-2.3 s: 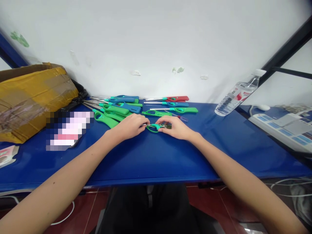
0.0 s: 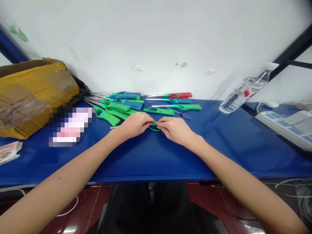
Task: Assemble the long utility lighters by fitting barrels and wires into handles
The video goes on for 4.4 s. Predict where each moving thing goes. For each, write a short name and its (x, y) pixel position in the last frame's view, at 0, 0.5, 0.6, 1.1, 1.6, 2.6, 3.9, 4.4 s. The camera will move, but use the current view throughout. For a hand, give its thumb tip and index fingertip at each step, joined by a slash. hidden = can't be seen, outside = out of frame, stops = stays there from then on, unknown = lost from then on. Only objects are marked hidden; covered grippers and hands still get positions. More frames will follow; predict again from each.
left hand: (150, 123)/(155, 124) (151, 124)/(154, 127) (151, 125)/(154, 126) (148, 123)/(149, 126) (148, 122)/(149, 124) (151, 129)/(152, 127) (152, 132)/(154, 128) (152, 132)/(153, 129)

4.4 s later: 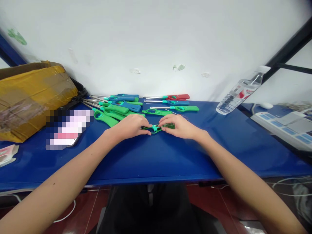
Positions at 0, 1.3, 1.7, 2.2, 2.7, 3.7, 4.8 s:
left hand: (151, 134)/(151, 131) (152, 135)/(157, 132) (153, 134)/(155, 131) (154, 135)/(156, 131) (153, 134)/(157, 130) stops
right hand: (163, 129)/(157, 129) (170, 129)/(163, 133) (168, 130)/(162, 132) (164, 129)/(162, 129) (164, 128)/(162, 125) (164, 130)/(160, 129) (166, 124)/(165, 126)

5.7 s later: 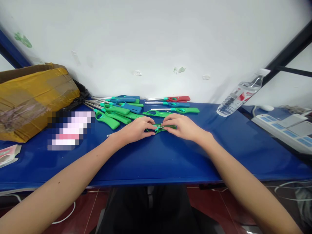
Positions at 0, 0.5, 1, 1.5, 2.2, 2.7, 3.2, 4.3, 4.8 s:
left hand: (154, 133)/(158, 131) (154, 134)/(158, 130) (154, 133)/(155, 129) (152, 131)/(150, 125) (141, 128)/(145, 129) (141, 127)/(145, 128) (140, 126)/(143, 127) (143, 125)/(146, 129) (144, 128)/(146, 129)

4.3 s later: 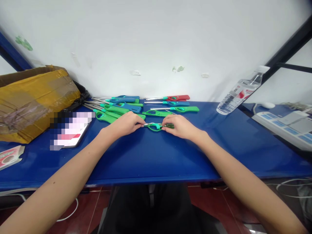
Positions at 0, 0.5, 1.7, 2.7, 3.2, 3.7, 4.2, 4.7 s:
left hand: (143, 125)/(146, 128) (144, 128)/(146, 129) (149, 126)/(150, 126) (149, 128)/(154, 130) (150, 130)/(153, 130) (149, 130)/(153, 129) (153, 130)/(154, 129) (152, 128)/(154, 128)

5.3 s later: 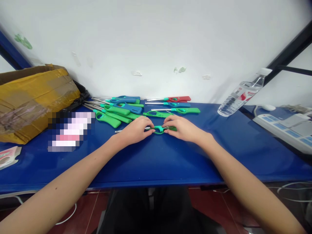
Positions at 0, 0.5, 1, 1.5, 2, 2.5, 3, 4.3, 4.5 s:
left hand: (155, 131)/(154, 130) (155, 132)/(154, 129) (155, 134)/(153, 130) (155, 133)/(153, 130) (162, 137)/(162, 128) (159, 135)/(163, 128) (159, 135)/(163, 130) (158, 135)/(161, 129) (158, 136)/(160, 125)
right hand: (166, 131)/(162, 129) (166, 131)/(163, 128) (169, 128)/(168, 128) (172, 127)/(168, 128) (171, 127)/(168, 128) (169, 129)/(166, 129) stops

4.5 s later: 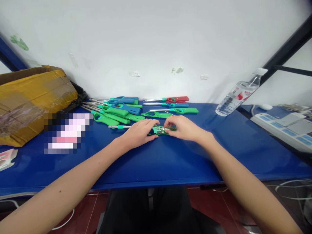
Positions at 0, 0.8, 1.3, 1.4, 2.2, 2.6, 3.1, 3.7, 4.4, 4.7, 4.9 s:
green lighter handle half-shell: (157, 115) (157, 115) (157, 115) (157, 115) (157, 115) (157, 115) (157, 114) (161, 103) (155, 115) (156, 120) (157, 121)
left hand: (156, 136)/(159, 126) (150, 133)/(149, 130) (149, 134)/(148, 130) (148, 133)/(148, 130) (144, 128)/(144, 129) (144, 128)/(143, 131) (135, 107)/(135, 106) (145, 114)/(146, 100) (150, 121)/(153, 111) (154, 125)/(156, 101) (155, 128)/(156, 105)
right hand: (168, 131)/(165, 130) (168, 130)/(166, 130) (168, 128)/(166, 127) (169, 128)/(168, 129) (180, 112)/(179, 113) (179, 115)/(179, 116) (170, 120)/(168, 118) (176, 107)/(173, 108) (172, 108)/(164, 105) (158, 127)/(154, 113) (161, 126)/(155, 116)

